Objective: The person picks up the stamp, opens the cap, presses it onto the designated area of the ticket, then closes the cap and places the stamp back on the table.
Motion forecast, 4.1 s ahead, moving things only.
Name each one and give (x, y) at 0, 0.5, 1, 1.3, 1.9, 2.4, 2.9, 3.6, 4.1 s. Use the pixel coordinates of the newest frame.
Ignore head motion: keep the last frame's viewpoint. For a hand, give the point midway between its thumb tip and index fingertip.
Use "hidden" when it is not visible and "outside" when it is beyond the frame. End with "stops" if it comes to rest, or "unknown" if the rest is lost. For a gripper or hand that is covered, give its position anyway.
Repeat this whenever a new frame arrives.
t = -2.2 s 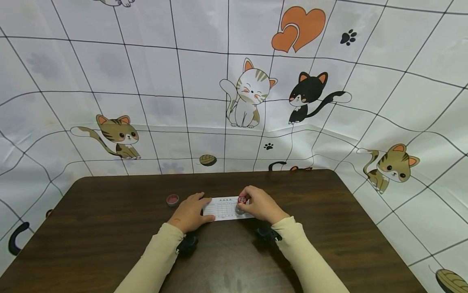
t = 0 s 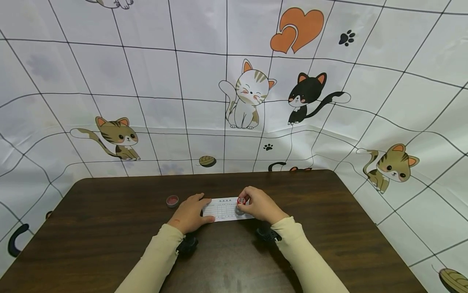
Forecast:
red-handled stamp: (241, 205) (241, 205) (241, 205) (241, 205) (241, 206) (241, 206) (240, 206) (240, 206) (243, 194)
right hand: (237, 204) (236, 204) (236, 204) (236, 204) (237, 205) (236, 205) (236, 204) (236, 204) (242, 191)

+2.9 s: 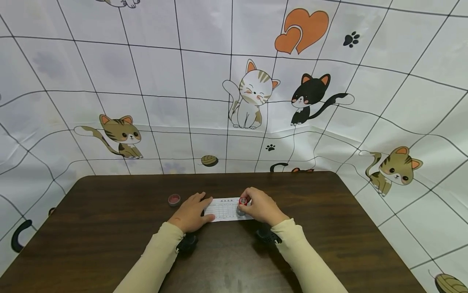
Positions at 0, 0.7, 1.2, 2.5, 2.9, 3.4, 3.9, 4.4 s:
red-handled stamp: (242, 206) (242, 206) (245, 194) (244, 192) (241, 194) (240, 190) stops
right hand: (238, 204) (238, 204) (244, 191) (246, 194) (243, 194) (241, 193) stops

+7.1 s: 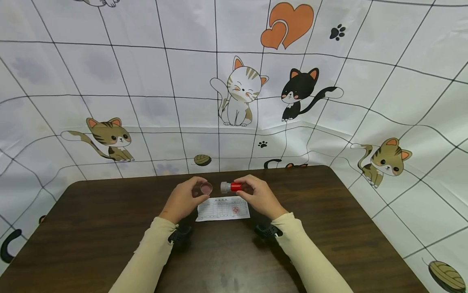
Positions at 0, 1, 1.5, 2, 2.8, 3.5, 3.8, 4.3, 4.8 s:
round translucent stamp cap: (206, 188) (212, 188) (212, 187) (213, 188) (217, 190) stops
left hand: (205, 189) (212, 185) (212, 187) (212, 188) (216, 191) stops

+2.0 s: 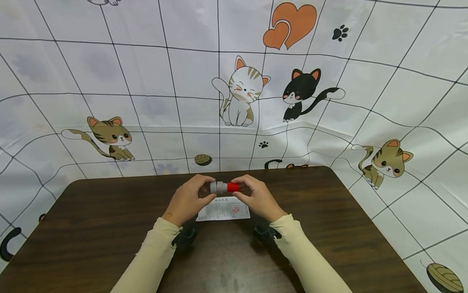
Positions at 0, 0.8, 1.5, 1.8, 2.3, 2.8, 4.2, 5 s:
round translucent stamp cap: (214, 188) (217, 190) (218, 192) (219, 191) (219, 190) (219, 192) (219, 190) (226, 189)
left hand: (213, 188) (216, 191) (218, 192) (218, 192) (219, 190) (220, 193) (220, 190) (206, 199)

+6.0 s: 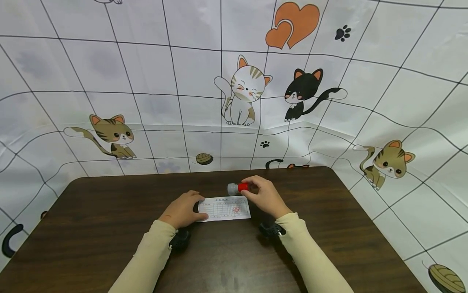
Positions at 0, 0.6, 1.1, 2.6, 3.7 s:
red-handled stamp: (241, 188) (243, 187) (250, 182) (255, 187) (255, 187)
round translucent stamp cap: (231, 190) (234, 189) (242, 183) (253, 194) (254, 195)
right hand: (239, 188) (242, 187) (249, 181) (252, 184) (254, 176)

